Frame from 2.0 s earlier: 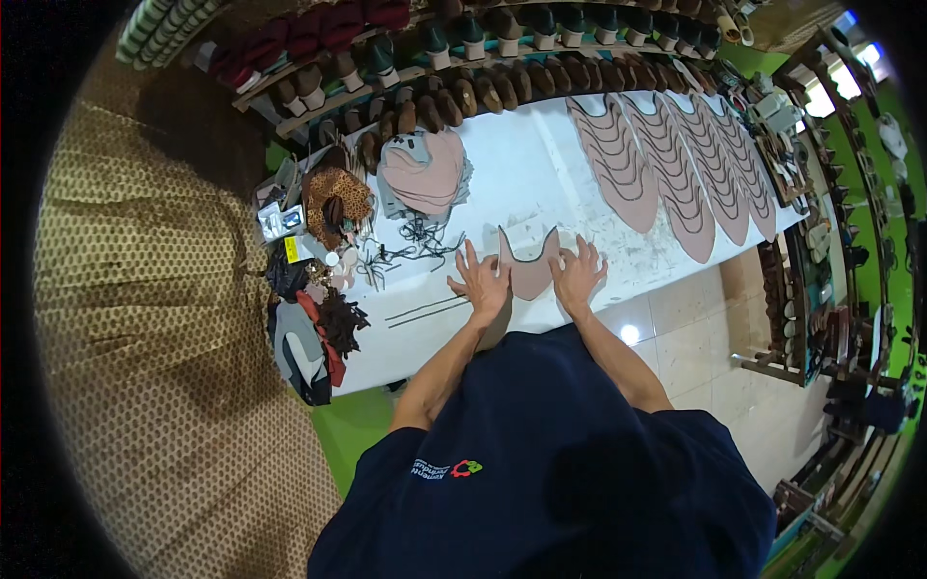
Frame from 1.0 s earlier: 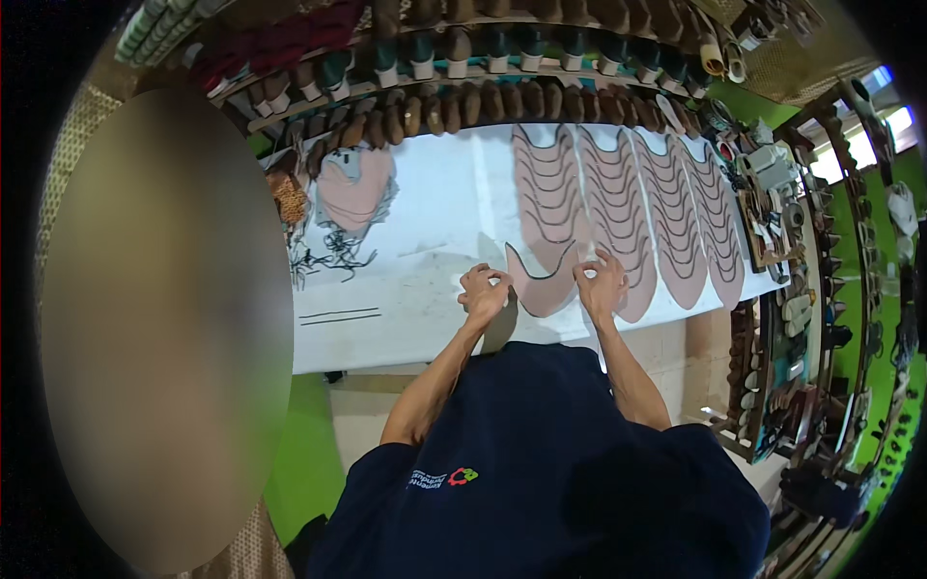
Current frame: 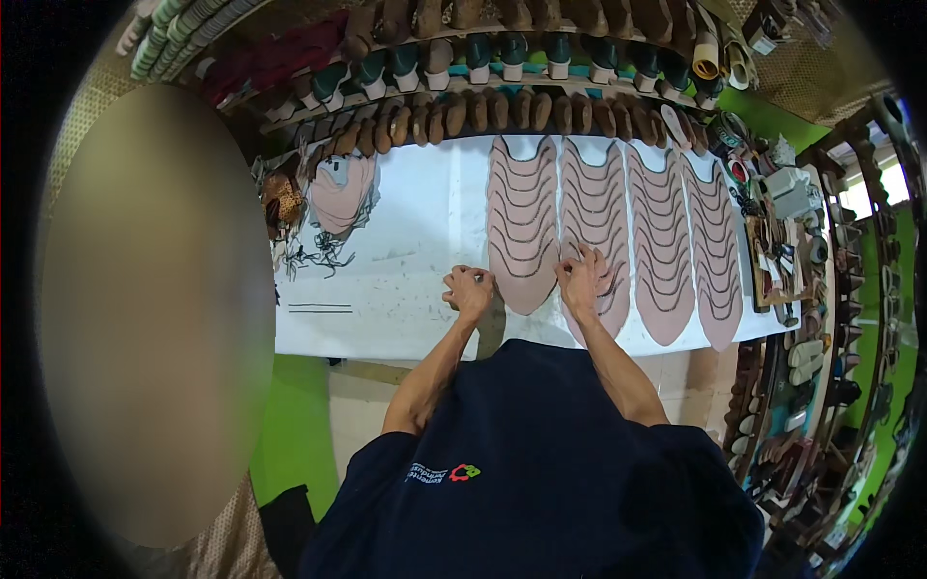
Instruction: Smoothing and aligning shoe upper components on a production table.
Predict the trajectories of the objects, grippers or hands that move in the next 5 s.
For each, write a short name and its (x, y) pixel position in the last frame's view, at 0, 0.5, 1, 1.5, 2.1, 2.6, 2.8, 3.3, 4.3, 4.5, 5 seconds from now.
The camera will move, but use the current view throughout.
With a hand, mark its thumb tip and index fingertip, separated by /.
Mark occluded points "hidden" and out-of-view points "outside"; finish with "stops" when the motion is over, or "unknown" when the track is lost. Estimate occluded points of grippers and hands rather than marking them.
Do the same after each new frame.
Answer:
pink shoe upper: (342, 195) (342, 195) (342, 195) (336, 196) (315, 158) (297, 148) (359, 259) (367, 312) stops
thin black trim strip: (320, 311) (320, 311) (320, 311) (320, 311) (320, 311) (320, 311) (320, 311) (320, 311) (320, 312) (318, 312) (378, 314)
left hand: (491, 277)/(487, 277) (500, 275)/(488, 265) (409, 279)/(397, 263) (361, 253)/(358, 228) (357, 250)/(355, 225) (329, 253)/(322, 231) (312, 288)/(300, 271) (313, 340)/(304, 327) (306, 319)/(306, 313) (304, 317)/(305, 315) (354, 303)/(353, 302)
right hand: (556, 267)/(560, 268) (536, 296)/(542, 282) (458, 257)/(462, 249) (371, 218)/(368, 213) (344, 143)/(347, 138) (351, 151)/(347, 143) (414, 273)/(409, 267) (408, 340)/(413, 332) (371, 314)/(373, 312) (370, 315)/(374, 311) (443, 332)/(452, 332)

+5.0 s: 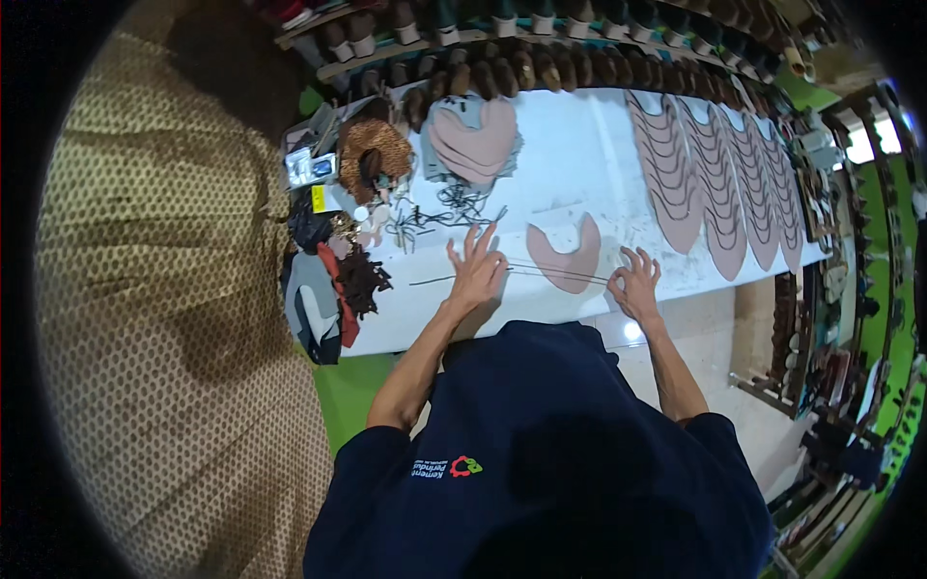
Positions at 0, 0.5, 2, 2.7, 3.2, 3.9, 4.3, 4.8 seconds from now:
thin black trim strip: (559, 271) (593, 272) (609, 265) (578, 247) (578, 247) (579, 247) (574, 243) (570, 245)
left hand: (504, 266)/(500, 266) (539, 259)/(530, 259) (531, 255)/(526, 240) (529, 255)/(525, 235) unknown
right hand: (610, 282)/(616, 281) (636, 286)/(638, 289) (559, 270)/(563, 268) (537, 236)/(540, 233) (536, 234)/(539, 232) (537, 234)/(540, 231) (556, 247)/(560, 242) (557, 248)/(562, 252)

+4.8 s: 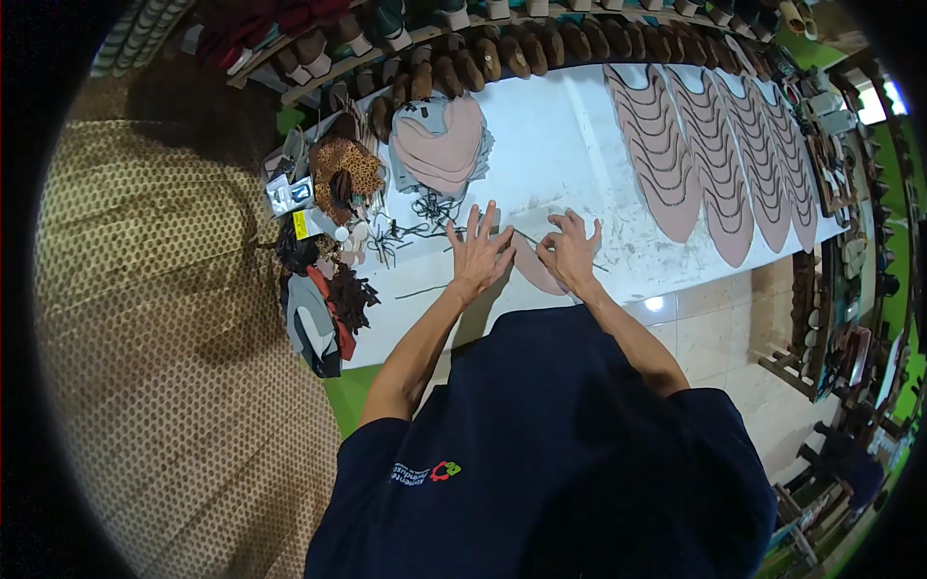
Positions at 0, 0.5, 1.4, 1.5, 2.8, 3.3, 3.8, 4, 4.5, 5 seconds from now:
left hand: (511, 251)/(511, 230) (504, 250)/(517, 234) (509, 251)/(522, 235) (509, 251)/(522, 235) (525, 267)/(528, 244) (526, 267)/(531, 247) stops
right hand: (540, 247)/(547, 250) (540, 247)/(547, 250) (534, 253)/(541, 255) (534, 253)/(541, 255) (548, 266)/(552, 253) (560, 263)/(564, 259) (551, 275)/(557, 274) (557, 268)/(563, 268) (560, 266)/(564, 266) (561, 260)/(565, 257)

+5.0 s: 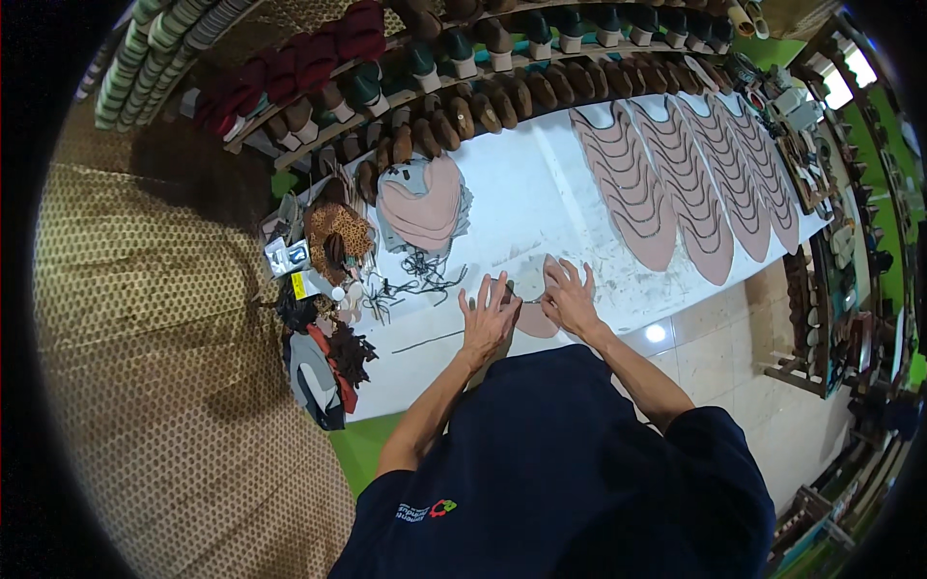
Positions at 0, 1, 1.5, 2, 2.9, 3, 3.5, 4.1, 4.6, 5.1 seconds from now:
left hand: (510, 314)/(520, 300) (513, 318)/(524, 300) (516, 317)/(527, 300) (517, 315)/(529, 301) (528, 322)/(528, 301) (529, 323)/(528, 302) stops
right hand: (546, 304)/(550, 301) (545, 300)/(549, 297) (547, 301)/(550, 299) (546, 298)/(549, 295) (560, 313)/(563, 307) (560, 316)/(563, 309) (572, 293)/(578, 288) (567, 295)/(564, 289) (564, 287)/(567, 283) (559, 283)/(561, 277)

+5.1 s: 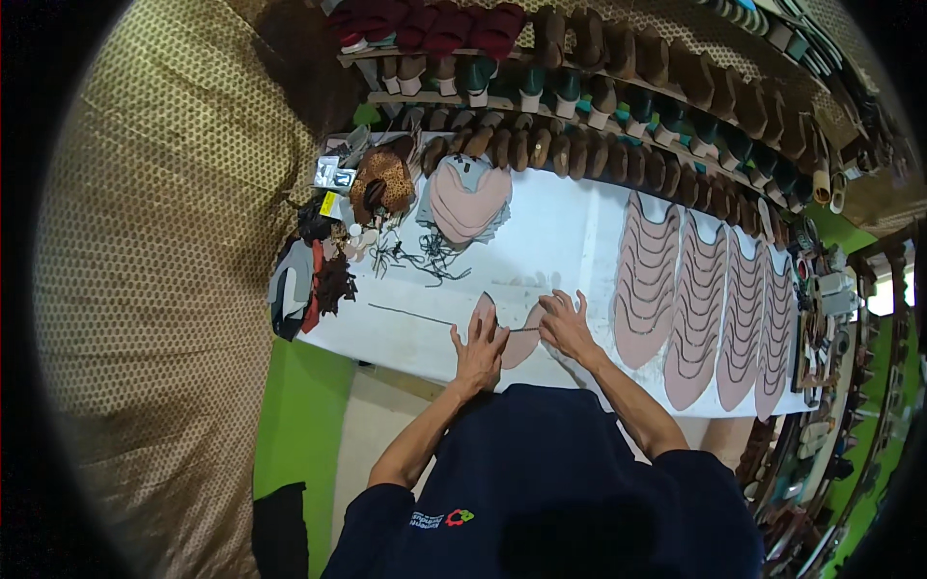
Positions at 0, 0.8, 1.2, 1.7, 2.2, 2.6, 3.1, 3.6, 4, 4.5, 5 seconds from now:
left hand: (497, 355)/(509, 329) (504, 350)/(515, 330) (510, 346)/(518, 329) (515, 343)/(523, 328) stops
right hand: (541, 330)/(545, 326) (542, 326)/(545, 320) (540, 320)/(544, 317) (542, 319)/(541, 315) (542, 318)/(540, 313) (538, 314)/(537, 310) (541, 320)/(544, 312) (541, 317)/(544, 313) (540, 312)/(542, 309) stops

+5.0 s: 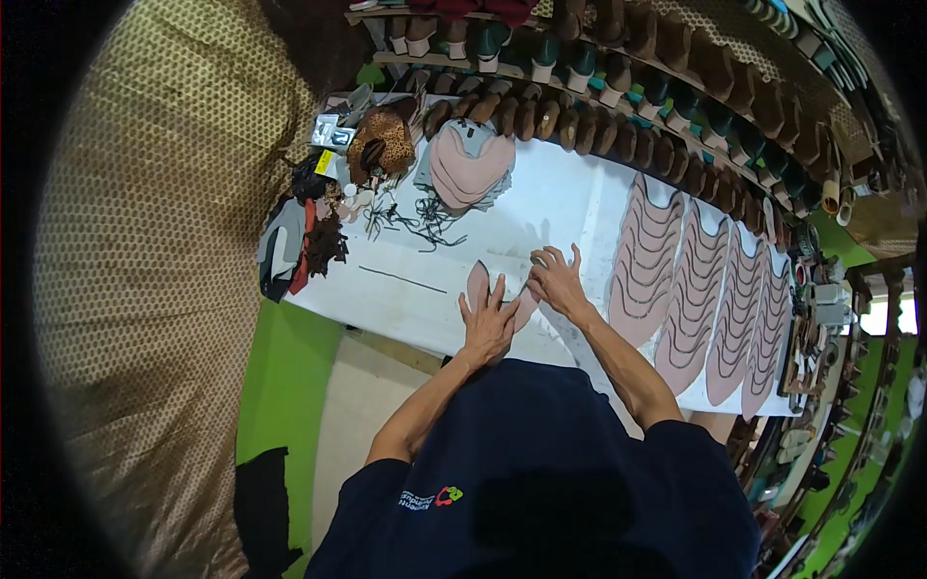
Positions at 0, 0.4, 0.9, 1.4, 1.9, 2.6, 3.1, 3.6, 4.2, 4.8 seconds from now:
left hand: (512, 318)/(519, 299) (512, 318)/(520, 300) (510, 317)/(518, 298) (511, 318)/(519, 299) (510, 316)/(518, 301) (518, 309)/(521, 296) (516, 303)/(522, 293) stops

